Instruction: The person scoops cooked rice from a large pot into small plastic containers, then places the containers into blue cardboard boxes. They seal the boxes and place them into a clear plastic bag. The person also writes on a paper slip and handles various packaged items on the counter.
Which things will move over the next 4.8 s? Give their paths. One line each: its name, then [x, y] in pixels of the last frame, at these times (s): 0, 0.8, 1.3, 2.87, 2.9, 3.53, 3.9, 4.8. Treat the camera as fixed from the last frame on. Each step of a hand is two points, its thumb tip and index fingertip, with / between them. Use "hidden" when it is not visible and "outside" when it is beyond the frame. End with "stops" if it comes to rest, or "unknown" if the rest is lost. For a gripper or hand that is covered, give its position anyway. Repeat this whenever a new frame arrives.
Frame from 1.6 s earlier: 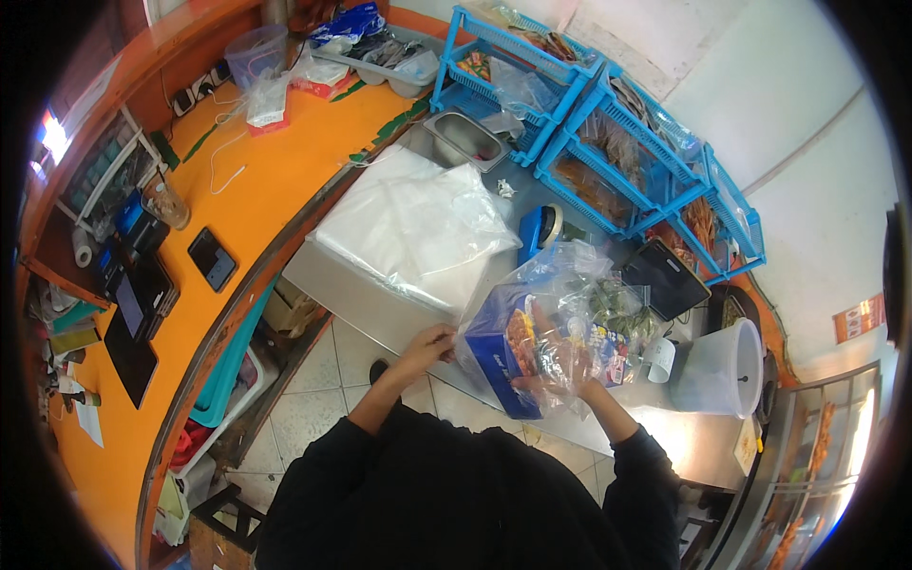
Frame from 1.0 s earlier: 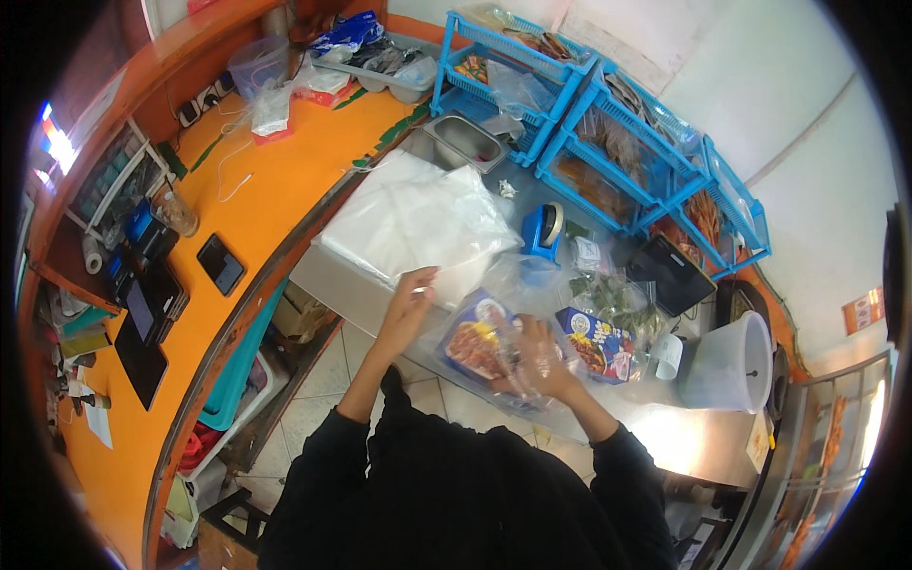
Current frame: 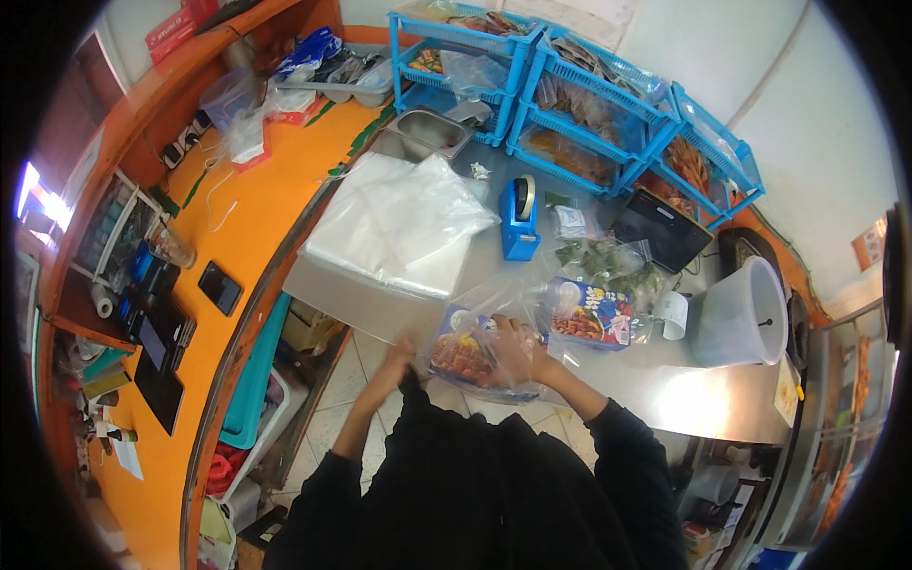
blue printed food box: [589, 313] [589, 313] [589, 313] [490, 261] [490, 269] [471, 324] [482, 336] [506, 333]
clear plastic bag: [487, 339] [488, 353] [502, 324] [460, 334] [458, 336] [454, 308] [459, 318] [509, 341]
left hand: [410, 341]/[417, 333] [413, 353]/[426, 344] [456, 326]/[427, 300] [441, 322]/[412, 289] [444, 321]/[415, 290] [460, 328]/[433, 304] [461, 321]/[437, 306] [505, 329]/[498, 301]
right hand: [478, 370]/[470, 322] [599, 361]/[602, 351] [585, 313]/[584, 305] [500, 234]/[515, 218] [492, 251]/[518, 217] [505, 348]/[465, 278] [491, 348]/[454, 312] [593, 386]/[587, 369]

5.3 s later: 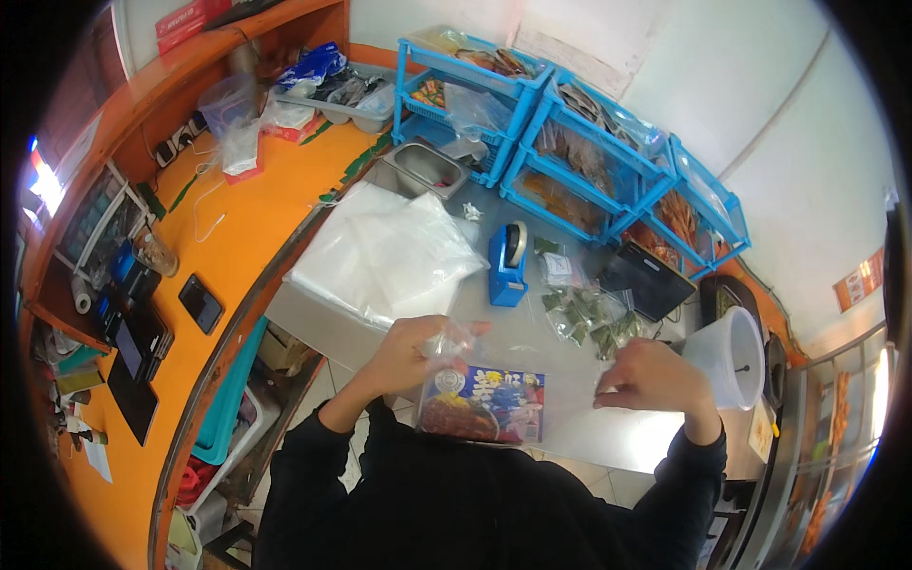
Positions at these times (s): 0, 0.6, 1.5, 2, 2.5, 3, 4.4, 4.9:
blue printed food box: [482, 403] [482, 403] [482, 403] [482, 403] [482, 403] [482, 403] [482, 403] [517, 375]
clear plastic bag: [487, 388] [457, 331] [463, 329] [466, 326] [481, 334] [474, 343] [481, 378] [516, 354]
left hand: [475, 370]/[480, 351] [446, 336]/[455, 317] [457, 337]/[472, 328] [449, 345]/[470, 328] [454, 338]/[472, 289] [431, 321]/[435, 280] [496, 384]/[491, 398] [606, 422]/[572, 440]
right hand: [600, 405]/[608, 397] [461, 164]/[462, 160] [463, 160]/[466, 163] [490, 169]/[490, 167] [494, 377]/[488, 374] [565, 401]/[601, 357] [497, 347]/[493, 345] [536, 354]/[510, 341]

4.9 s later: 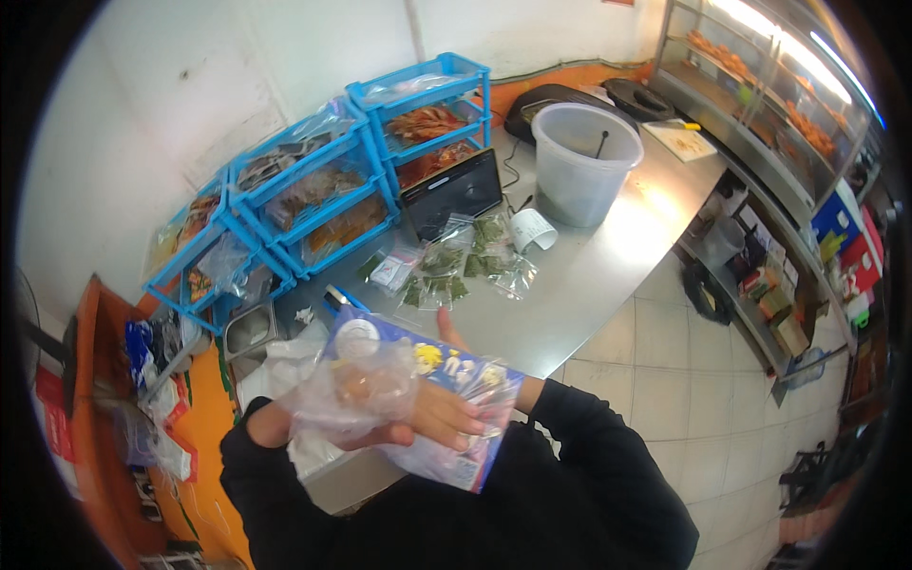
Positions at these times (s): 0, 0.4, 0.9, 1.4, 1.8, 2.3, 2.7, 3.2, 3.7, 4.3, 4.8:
blue printed food box: [420, 399] [445, 423] [460, 390] [493, 403] [484, 401] [473, 400] [490, 391] [498, 387] stops
clear plastic bag: [392, 396] [408, 425] [464, 401] [494, 399] [485, 402] [475, 404] [503, 395] [503, 396] [489, 380] [493, 389] [493, 392]
thin pink tie: hidden hidden hidden hidden hidden [268, 325] hidden hidden hidden [503, 393] [511, 395]
left hand: [418, 437]/[448, 446] [404, 342]/[433, 313] [452, 393]/[482, 375] [517, 404]/[530, 393] [505, 392]/[516, 380] [521, 394]/[527, 378] [504, 402]/[505, 384] [489, 394]/[503, 383] [494, 383]/[490, 382] [497, 392]/[497, 390] [497, 394]/[497, 392]
right hand: [433, 353]/[415, 363] [487, 364]/[431, 367] [426, 481]/[405, 471] [309, 346]/[310, 346] [277, 345]/[279, 347] [276, 311]/[276, 306] [533, 344]/[532, 344] [516, 400]/[518, 389] [488, 407]/[488, 397] [509, 403]/[504, 396] [505, 406]/[518, 389]

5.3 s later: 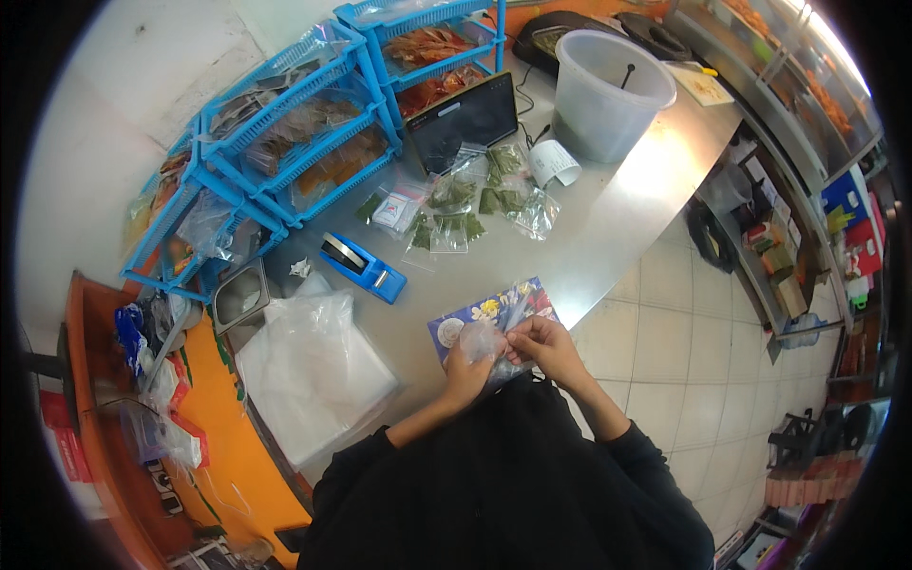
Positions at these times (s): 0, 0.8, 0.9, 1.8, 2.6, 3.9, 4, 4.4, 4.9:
blue printed food box: [493, 332] [443, 370] [446, 368] [433, 383] [435, 374] stops
clear plastic bag: [489, 336] [438, 375] [442, 372] [433, 388] [436, 381] stops
white paper receipt: [554, 162] [553, 216] [557, 222] [454, 334] [476, 327] [467, 305] [465, 307] [476, 296] [486, 322]
left hand: [498, 345]/[492, 334] [442, 386]/[419, 375] [453, 386]/[419, 369] [479, 335]/[431, 342] [490, 337]/[454, 321] [521, 330]/[490, 334] [512, 328]/[484, 336] [514, 335]/[506, 331] [527, 349]/[532, 345]
right hand: [511, 336]/[511, 334] [546, 202]/[533, 187] [546, 208]/[534, 191] [424, 259]/[427, 260] [410, 270]/[415, 283] [370, 234]/[375, 238] [378, 231]/[383, 236] [437, 262]/[444, 271] [550, 318]/[560, 321]

